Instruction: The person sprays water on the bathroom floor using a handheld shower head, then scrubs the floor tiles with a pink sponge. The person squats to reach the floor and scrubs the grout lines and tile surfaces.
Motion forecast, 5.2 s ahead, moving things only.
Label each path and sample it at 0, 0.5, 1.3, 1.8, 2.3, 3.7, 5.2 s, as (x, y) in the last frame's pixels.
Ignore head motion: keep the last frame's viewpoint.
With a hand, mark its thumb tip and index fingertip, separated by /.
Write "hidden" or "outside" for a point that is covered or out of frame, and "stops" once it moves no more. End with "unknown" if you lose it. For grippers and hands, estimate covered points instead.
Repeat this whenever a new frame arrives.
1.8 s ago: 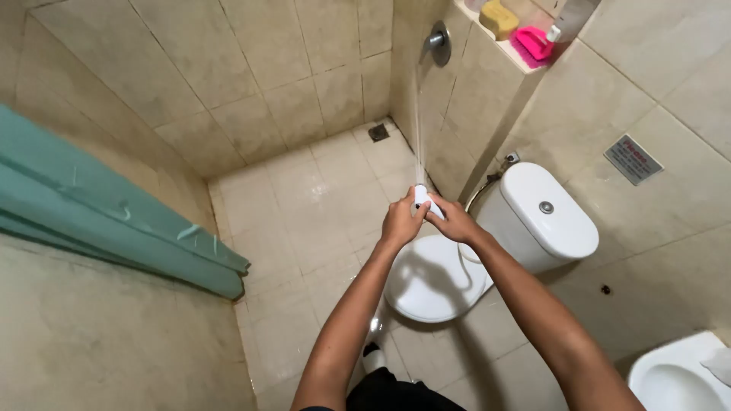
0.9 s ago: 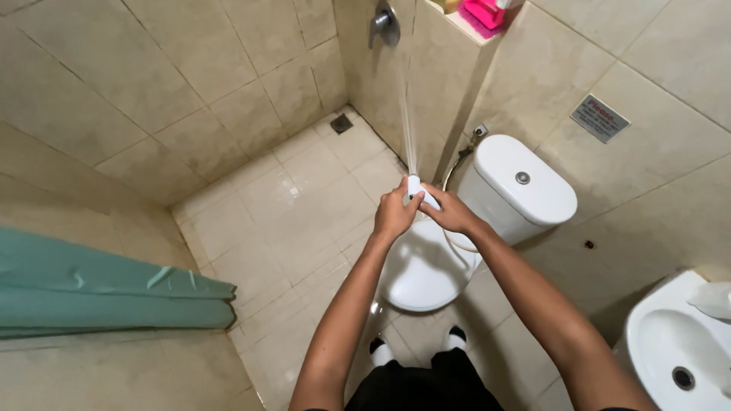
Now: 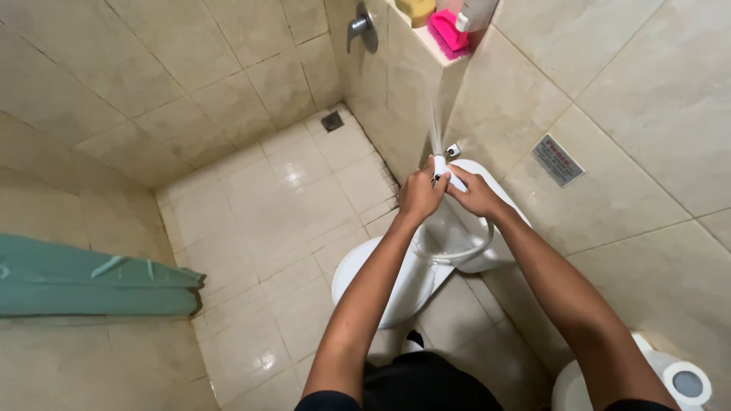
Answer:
white handheld spray head with hose: (445, 172) (449, 175) (440, 173) (433, 176) (429, 175) (428, 169) (404, 175)
left hand: (448, 174)/(431, 155) (452, 175)/(434, 160) (443, 175)/(423, 159) (437, 179)/(418, 163) (431, 178)/(412, 163) (430, 173)/(412, 155) (406, 178)/(389, 163)
right hand: (443, 185)/(444, 165) (447, 186)/(445, 168) (441, 186)/(433, 165) (433, 189)/(426, 170) (431, 190)/(422, 170) (428, 184)/(420, 161) (404, 189)/(394, 170)

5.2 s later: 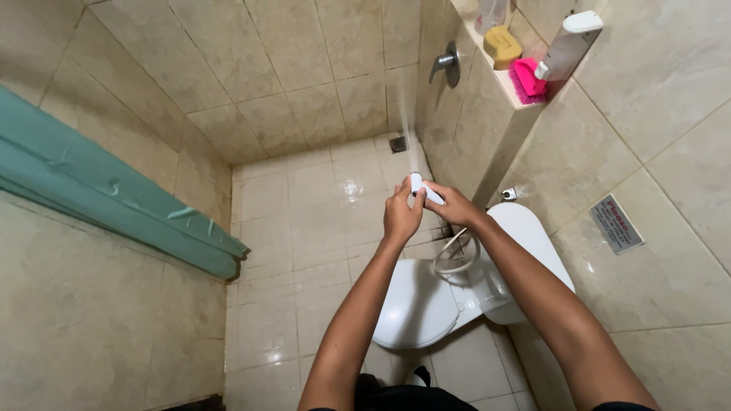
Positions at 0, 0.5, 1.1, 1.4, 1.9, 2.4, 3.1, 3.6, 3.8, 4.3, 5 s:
white handheld spray head with hose: (423, 188) (419, 195) (428, 194) (438, 194) (443, 197) (445, 191) (436, 181) (424, 170) (420, 168) (411, 164) (412, 164)
left hand: (423, 190)/(412, 175) (420, 196)/(410, 184) (431, 199)/(415, 181) (440, 200)/(425, 180) (444, 204)/(431, 182) (445, 198)/(432, 176) (436, 187)/(425, 166) (423, 174)/(414, 155) (419, 173)/(411, 153) (409, 169)/(403, 150) (410, 168)/(404, 150)
right hand: (421, 201)/(416, 183) (416, 206)/(410, 199) (426, 206)/(421, 195) (436, 207)/(431, 191) (441, 210)/(437, 189) (442, 203)/(439, 182) (435, 195)/(434, 173) (422, 183)/(423, 161) (418, 181)/(418, 159) (409, 178)/(411, 157) (409, 177)/(411, 155)

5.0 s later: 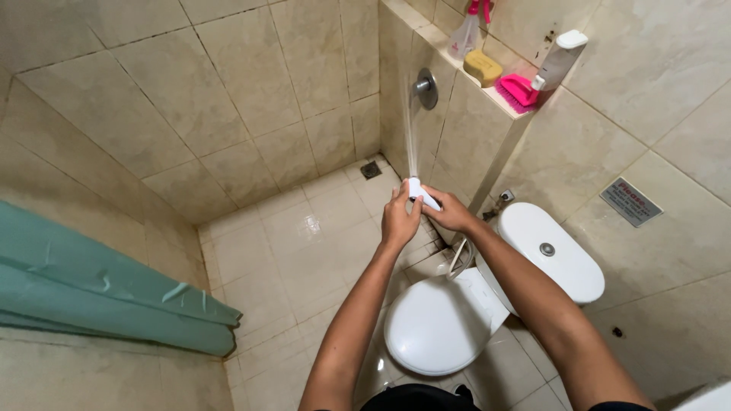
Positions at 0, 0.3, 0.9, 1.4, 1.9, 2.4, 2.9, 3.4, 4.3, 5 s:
white handheld spray head with hose: (420, 193) (419, 191) (419, 192) (419, 191) (421, 194) (424, 198) (427, 200) (428, 200) (435, 198) (421, 205)
right hand: (420, 206)/(416, 184) (418, 205)/(415, 185) (420, 206)/(415, 182) (420, 206)/(417, 182) (421, 212)/(418, 185) (422, 212)/(419, 193) (427, 213)/(425, 190) (426, 214)/(423, 192) (434, 212)/(435, 189) (422, 218)/(417, 197)

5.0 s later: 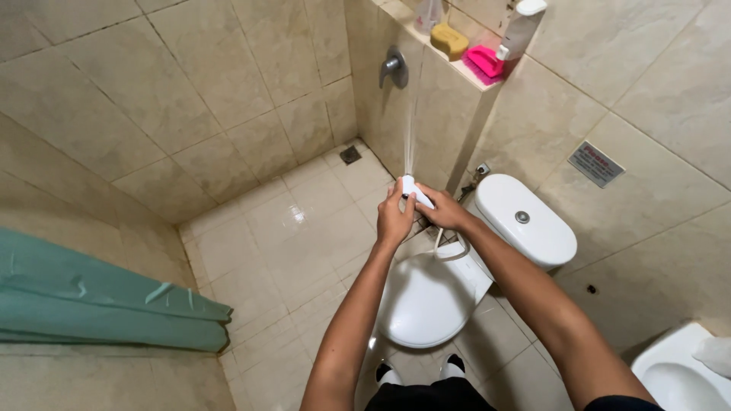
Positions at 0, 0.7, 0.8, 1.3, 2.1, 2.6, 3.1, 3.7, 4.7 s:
white handheld spray head with hose: (413, 191) (401, 191) (400, 192) (390, 172) (418, 141) (443, 136) (413, 146) (361, 157) (295, 183)
left hand: (413, 194)/(400, 177) (404, 194)/(385, 179) (403, 194)/(383, 179) (394, 178)/(373, 159) (420, 148)/(401, 120) (447, 143)/(430, 114) (418, 156)/(398, 130) (366, 164)/(342, 142) (302, 189)/(275, 175)
right hand: (415, 204)/(410, 183) (404, 206)/(397, 184) (403, 207)/(395, 185) (398, 190)/(389, 160) (420, 161)/(417, 123) (443, 156)/(443, 120) (419, 167)/(413, 131) (373, 174)/(359, 140) (314, 199)/(292, 169)

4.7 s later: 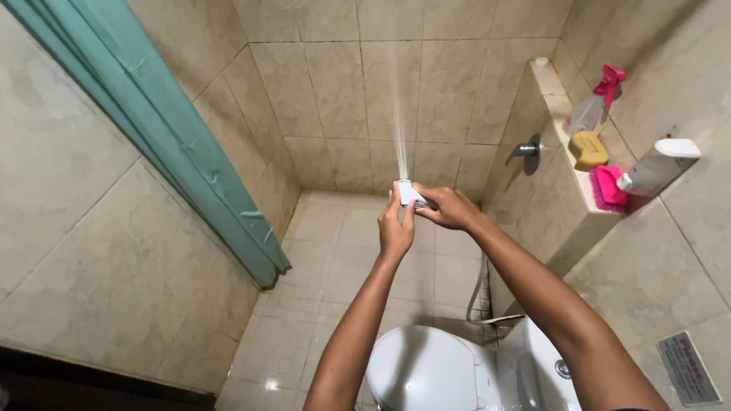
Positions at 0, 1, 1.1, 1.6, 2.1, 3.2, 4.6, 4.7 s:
white handheld spray head with hose: (409, 194) (348, 207) (346, 209) (341, 221) (343, 229) (374, 222) (449, 202) (458, 201)
left hand: (412, 201)/(396, 181) (351, 213)/(333, 198) (350, 215)/(332, 200) (345, 227)/(330, 213) (347, 236)/(331, 222) (378, 227)/(360, 217) (453, 210)/(434, 191) (462, 209)/(444, 189)
right hand: (417, 213)/(411, 183) (358, 222)/(344, 198) (356, 224)/(344, 201) (349, 238)/(337, 216) (347, 250)/(340, 226) (381, 237)/(372, 224) (457, 220)/(445, 193) (465, 219)/(455, 191)

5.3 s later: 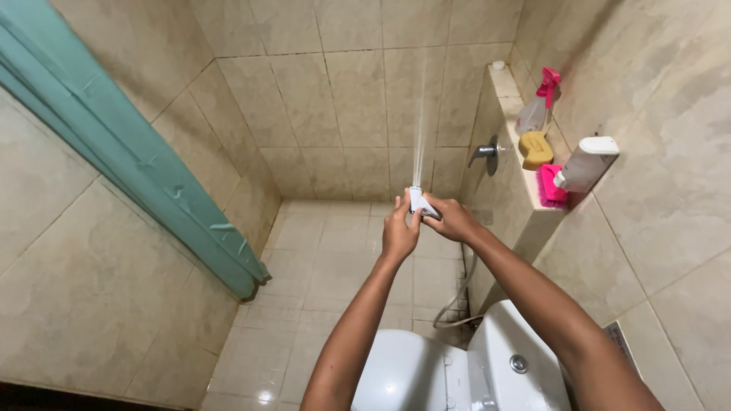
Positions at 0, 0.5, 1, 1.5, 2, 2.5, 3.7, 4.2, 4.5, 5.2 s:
white handheld spray head with hose: (420, 202) (439, 199) (441, 203) (422, 205) (410, 206) (412, 208) (378, 216) (336, 223) (308, 232) (265, 258)
left hand: (420, 209)/(408, 188) (436, 204)/(429, 182) (437, 209)/(430, 185) (421, 211)/(411, 189) (409, 214)/(398, 193) (411, 214)/(400, 194) (380, 223)/(365, 204) (340, 230)/(323, 213) (312, 239)/(294, 223) (270, 263)/(249, 252)
right hand: (423, 218)/(420, 193) (436, 214)/(436, 190) (439, 216)/(439, 196) (423, 220)/(421, 195) (411, 222)/(408, 201) (413, 223)/(410, 199) (383, 233)/(377, 212) (344, 239)/(333, 216) (317, 248)/(303, 224) (276, 271)/(259, 251)

